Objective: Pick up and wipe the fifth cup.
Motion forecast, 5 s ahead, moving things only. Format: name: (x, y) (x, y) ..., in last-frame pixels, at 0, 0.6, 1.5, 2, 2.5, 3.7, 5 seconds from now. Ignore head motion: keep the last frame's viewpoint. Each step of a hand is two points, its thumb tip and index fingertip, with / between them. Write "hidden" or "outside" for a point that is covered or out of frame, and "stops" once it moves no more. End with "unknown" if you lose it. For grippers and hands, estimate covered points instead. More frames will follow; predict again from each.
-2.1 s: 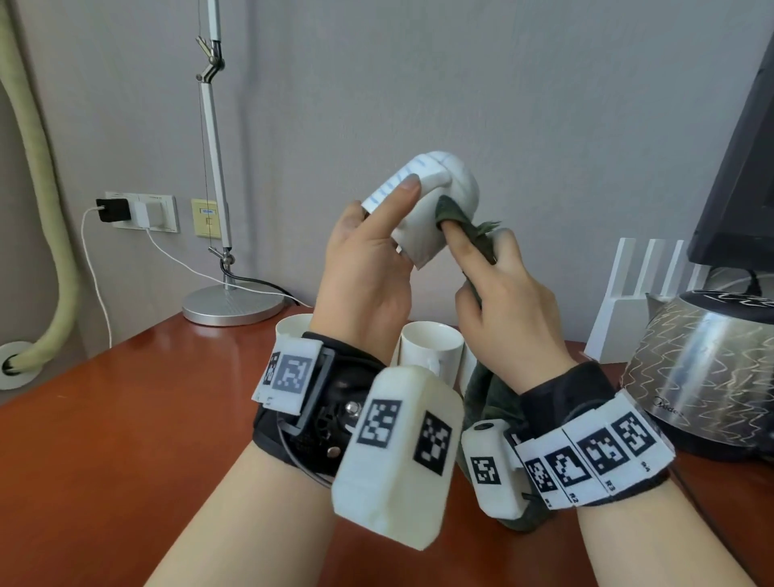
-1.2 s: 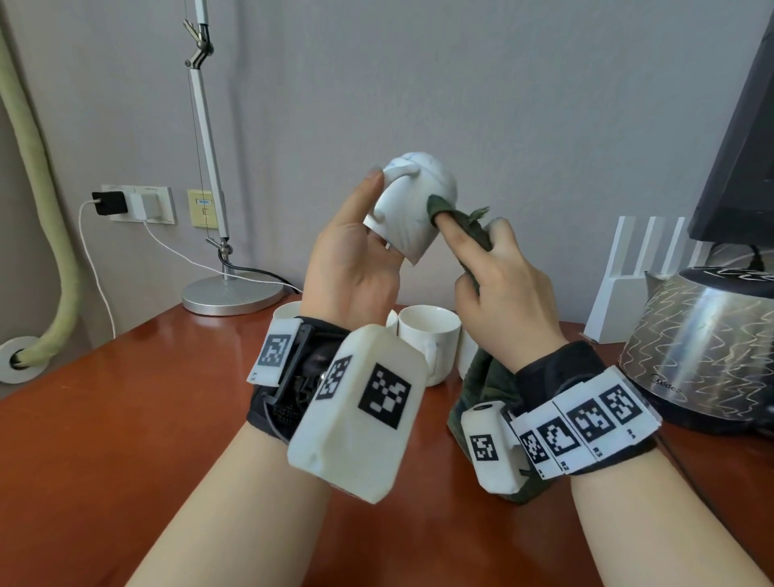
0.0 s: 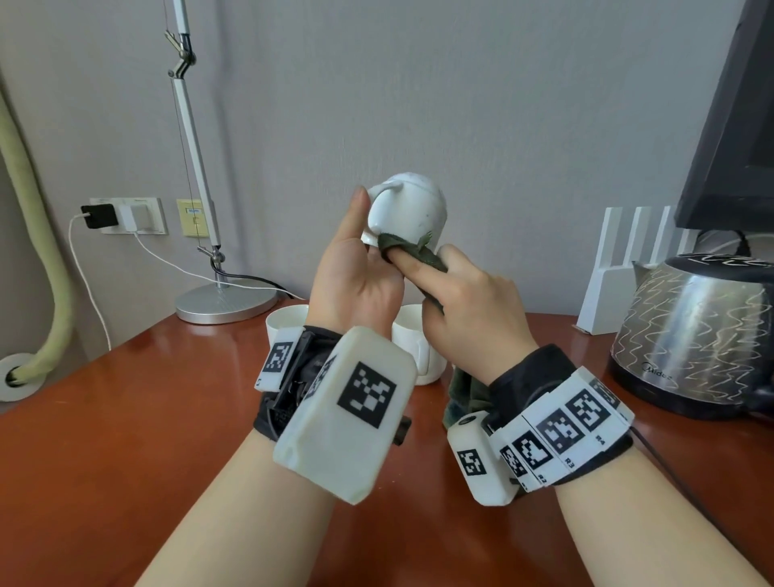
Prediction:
white cup with blue marks: (406, 212) (406, 211) (401, 207) (402, 206) (409, 211) (411, 180) (443, 195)
dark green cloth: (464, 378) (473, 374) (470, 374) (465, 380) (472, 375) (491, 352) (499, 361)
left hand: (366, 191)/(411, 201) (362, 185)/(403, 196) (354, 177)/(399, 190) (353, 177)/(407, 191) (360, 184)/(406, 194) (414, 227)/(349, 140) (435, 232)/(391, 146)
right hand: (439, 291)/(386, 248) (456, 281)/(402, 246) (456, 283)/(414, 238) (447, 288)/(395, 249) (459, 287)/(415, 240) (480, 252)/(476, 166) (461, 271)/(488, 168)

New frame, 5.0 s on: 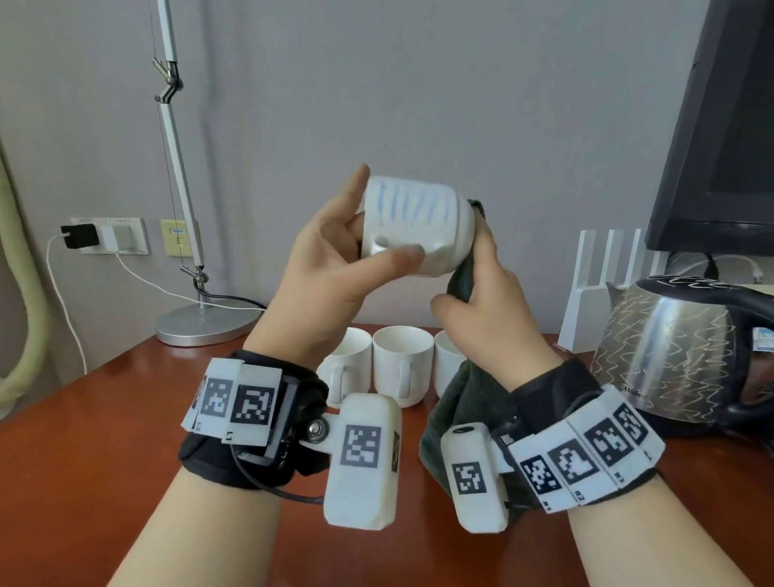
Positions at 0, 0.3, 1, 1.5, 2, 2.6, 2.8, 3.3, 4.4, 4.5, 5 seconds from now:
white cup with blue marks: (417, 224) (394, 210) (392, 229) (391, 250) (390, 253) (408, 247) (412, 247) (420, 242) (337, 259) (334, 261) (328, 262)
dark green cloth: (475, 385) (477, 373) (468, 389) (470, 390) (464, 391) (474, 375) (478, 380) (474, 384) (459, 385) (440, 381) (441, 408)
left hand: (409, 260)/(368, 176) (383, 218)/(339, 187) (342, 200)/(380, 205) (349, 209)/(382, 222) (346, 212)/(377, 226) (393, 275)/(359, 198) (400, 300)/(394, 221) (412, 297)/(420, 222) (288, 154)/(302, 250) (286, 154)/(305, 244) (288, 173)/(321, 205)
right hand: (438, 295)/(461, 196) (452, 275)/(472, 172) (446, 310)/(421, 217) (454, 301)/(426, 208) (444, 313)/(416, 219) (449, 237)/(501, 186) (421, 279)/(495, 187) (426, 281)/(499, 187) (411, 268)/(445, 178) (401, 286)/(404, 181) (397, 322)/(334, 240)

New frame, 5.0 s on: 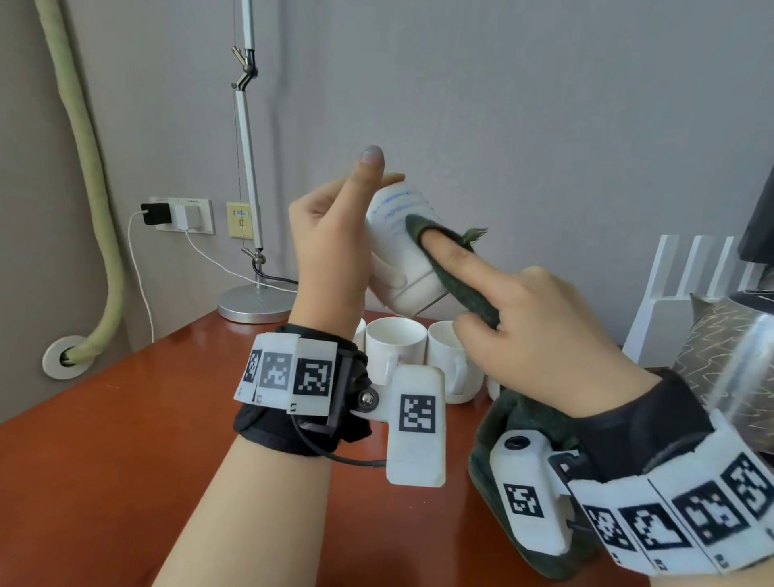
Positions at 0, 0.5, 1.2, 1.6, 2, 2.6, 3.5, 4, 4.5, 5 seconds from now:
white cup with blue marks: (406, 249) (405, 255) (431, 280) (430, 284) (417, 267) (424, 270) (405, 258) (414, 242) (478, 234) (457, 235)
dark green cloth: (518, 409) (522, 410) (520, 413) (517, 415) (508, 414) (507, 416) (498, 417) (510, 394) (520, 392) (531, 389)
left hand: (379, 156)/(403, 191) (378, 158)/(399, 191) (437, 171)/(445, 218) (449, 166)/(433, 235) (417, 154)/(423, 219) (436, 152)/(423, 221) (387, 145)/(407, 208) (374, 133)/(400, 179) (446, 175)/(447, 220) (407, 137)/(384, 217)
right hand: (473, 316)/(415, 227) (480, 318)/(426, 236) (474, 315)/(413, 232) (469, 315)/(406, 236) (463, 315)/(430, 221) (464, 314)/(421, 217) (455, 320)/(414, 226) (481, 268)/(519, 186) unknown

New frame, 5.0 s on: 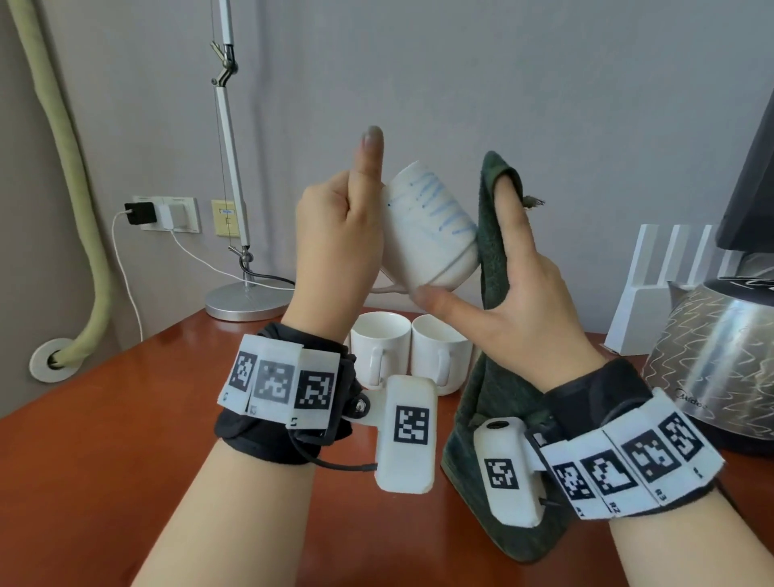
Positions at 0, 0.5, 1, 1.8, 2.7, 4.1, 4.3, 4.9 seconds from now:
white cup with blue marks: (426, 229) (394, 231) (387, 234) (382, 238) (381, 245) (382, 249) (386, 246) (402, 261)
dark green cloth: (498, 378) (490, 369) (447, 400) (453, 430) (460, 419) (470, 391) (463, 401) (469, 402)
left hand: (375, 132)/(354, 211) (337, 139)/(318, 212) (333, 142)/(314, 217) (326, 150)/(309, 218) (332, 158)/(310, 221) (330, 167)/(324, 228) (329, 167)/(322, 226) (356, 164)/(370, 226)
right hand: (414, 288)/(495, 145) (476, 231)/(469, 234) (443, 288)/(432, 278) (441, 357)/(470, 350) (442, 333)/(446, 345) (448, 303)/(414, 234) (435, 324)/(384, 269) (440, 321)/(396, 261)

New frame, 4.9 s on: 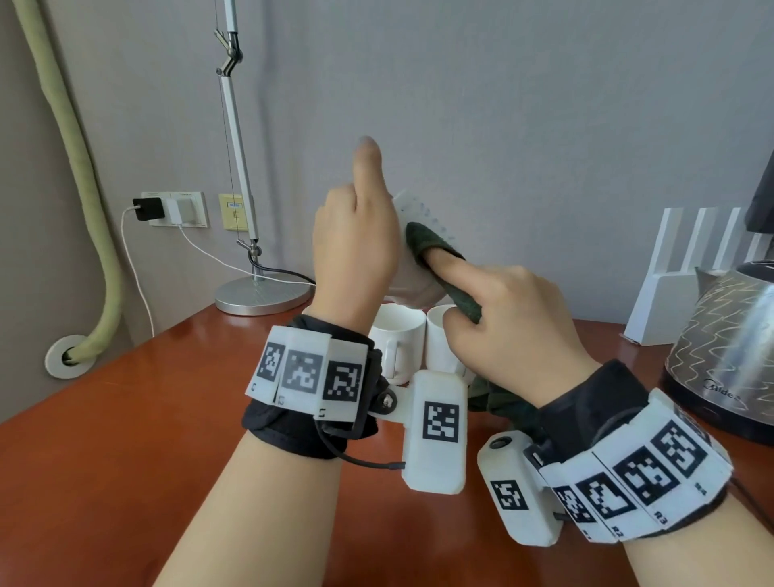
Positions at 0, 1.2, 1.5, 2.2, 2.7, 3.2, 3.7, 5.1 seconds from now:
white cup with blue marks: (421, 248) (445, 260) (424, 240) (435, 220) (423, 225) (430, 212) (460, 198) (450, 199)
dark green cloth: (493, 395) (505, 389) (488, 408) (494, 393) (499, 390) (513, 382) (524, 347) (530, 365)
left hand: (372, 144)/(387, 211) (423, 123)/(421, 212) (360, 111)/(374, 210) (402, 163)/(402, 192) (388, 178)/(386, 197) (385, 170)/(380, 201) (409, 154)/(410, 204) (471, 266)/(472, 234)
right hand: (462, 311)/(414, 249) (473, 300)/(430, 225) (430, 318)/(388, 287) (469, 304)/(417, 257) (475, 299)/(419, 256) (479, 282)/(443, 229) (462, 254)/(545, 140) (496, 277)/(502, 151)

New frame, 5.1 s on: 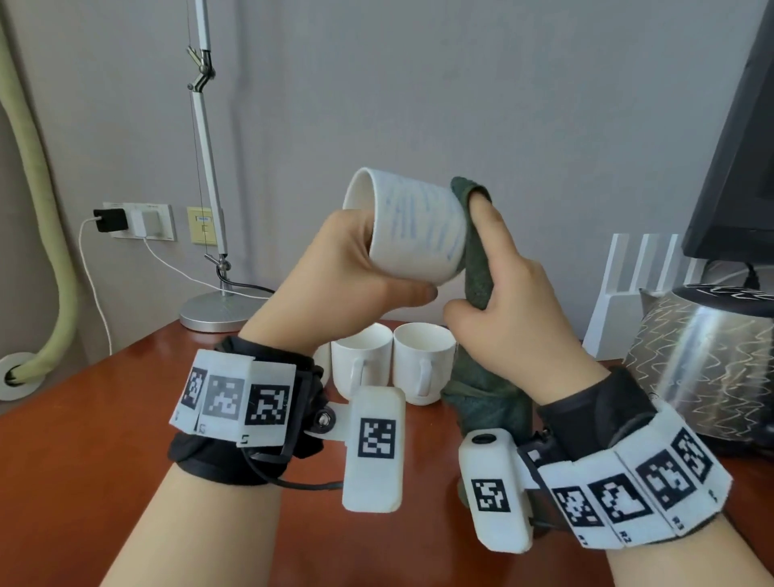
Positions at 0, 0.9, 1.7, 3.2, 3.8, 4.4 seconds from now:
white cup with blue marks: (409, 226) (398, 218) (424, 242) (406, 229) (411, 239) (386, 248)
left hand: (429, 291)/(430, 260) (431, 278)/(427, 217) (431, 328)/(437, 283) (437, 283)/(432, 246) (445, 289)/(435, 238) (410, 283)/(404, 237)
right hand: (453, 300)/(457, 183) (450, 310)/(451, 193) (457, 309)/(456, 233) (473, 302)/(453, 183) (456, 311)/(448, 197) (457, 313)/(421, 238)

